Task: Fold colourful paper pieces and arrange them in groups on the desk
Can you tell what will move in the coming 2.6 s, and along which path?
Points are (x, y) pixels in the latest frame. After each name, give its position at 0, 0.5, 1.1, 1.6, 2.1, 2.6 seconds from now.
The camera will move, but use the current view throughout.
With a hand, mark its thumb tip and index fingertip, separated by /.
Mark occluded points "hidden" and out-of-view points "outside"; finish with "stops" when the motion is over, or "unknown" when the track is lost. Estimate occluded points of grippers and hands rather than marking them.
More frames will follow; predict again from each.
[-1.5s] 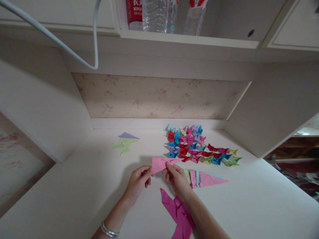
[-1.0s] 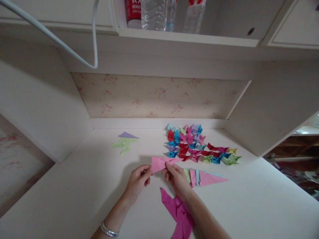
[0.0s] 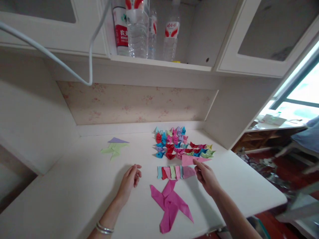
pink folded paper triangle: (190, 160) (196, 170) (194, 174) stops
light green paper pinwheel: (115, 149) (115, 149) (115, 149) (119, 147) (121, 150) (125, 156)
left hand: (137, 165)/(141, 168) (137, 167)/(141, 169) (139, 167)/(142, 171) (122, 153)/(120, 151) (114, 156)/(117, 152) (126, 159)/(128, 155)
right hand: (194, 160)/(195, 167) (197, 168)/(198, 176) (201, 172)/(202, 182) (200, 174)/(202, 184) stops

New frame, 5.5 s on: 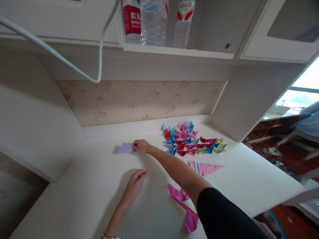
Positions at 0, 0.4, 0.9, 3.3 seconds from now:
purple folded paper triangle: (126, 148) (178, 153) (214, 169) (212, 168)
right hand: (133, 147)/(133, 148) (180, 149)/(180, 154) (217, 164)/(218, 169) (238, 164)/(234, 165)

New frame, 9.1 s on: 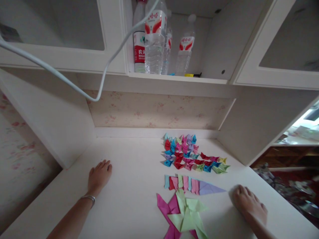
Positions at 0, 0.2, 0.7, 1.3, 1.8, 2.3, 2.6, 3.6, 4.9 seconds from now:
left hand: (109, 166)/(110, 161) (110, 166)/(110, 161) (110, 165)/(110, 161) (110, 165)/(110, 161) (110, 166)/(110, 161) (109, 166)/(110, 162) (109, 167)/(110, 162) (110, 166)/(110, 162) outside/(192, 225)

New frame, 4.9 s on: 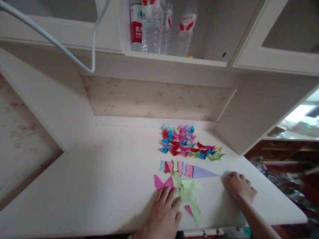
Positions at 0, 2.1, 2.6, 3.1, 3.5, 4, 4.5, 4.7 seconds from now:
light green paper pinwheel: (186, 193) (109, 131) stops
purple folded paper triangle: (202, 173) (202, 173) (202, 173) (181, 172) (164, 172) (125, 141) (124, 130) (126, 129)
magenta paper pinwheel: (167, 186) (97, 133) stops
bunch of multicoloured folded paper triangles: (176, 167) (176, 167) (176, 167) (166, 169) (156, 170) (123, 141) (122, 133) (123, 132)
left hand: (181, 215)/(184, 200) (112, 137)/(110, 135) (126, 156)/(126, 148) (122, 181)/(124, 181) (123, 183)/(127, 184) (124, 184)/(129, 184) stops

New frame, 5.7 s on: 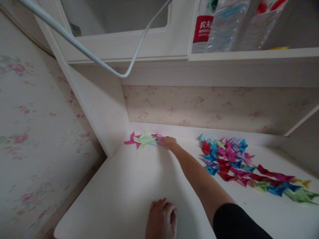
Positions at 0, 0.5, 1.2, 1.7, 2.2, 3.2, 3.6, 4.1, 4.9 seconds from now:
purple folded paper triangle: (158, 139) (150, 142) stops
handful of red and blue paper cranes: (218, 168) (218, 168) (218, 168) (218, 168) (221, 166) (218, 166) (208, 171) (172, 157) (168, 154)
left hand: (170, 211)/(177, 212) (169, 211)/(176, 211) (175, 212)/(179, 214) (231, 184)/(227, 171) (246, 183)/(237, 167) (230, 175)/(226, 169) (219, 175)/(216, 173) (181, 153)/(178, 153) (181, 169)/(176, 156)
right hand: (161, 143)/(162, 140) (157, 141)/(154, 133) (233, 193)/(228, 191) (255, 191)/(248, 188) (257, 190)/(249, 188) (251, 189)/(244, 188) (249, 189)/(243, 188) (245, 189)/(241, 188) (242, 190)/(238, 188)

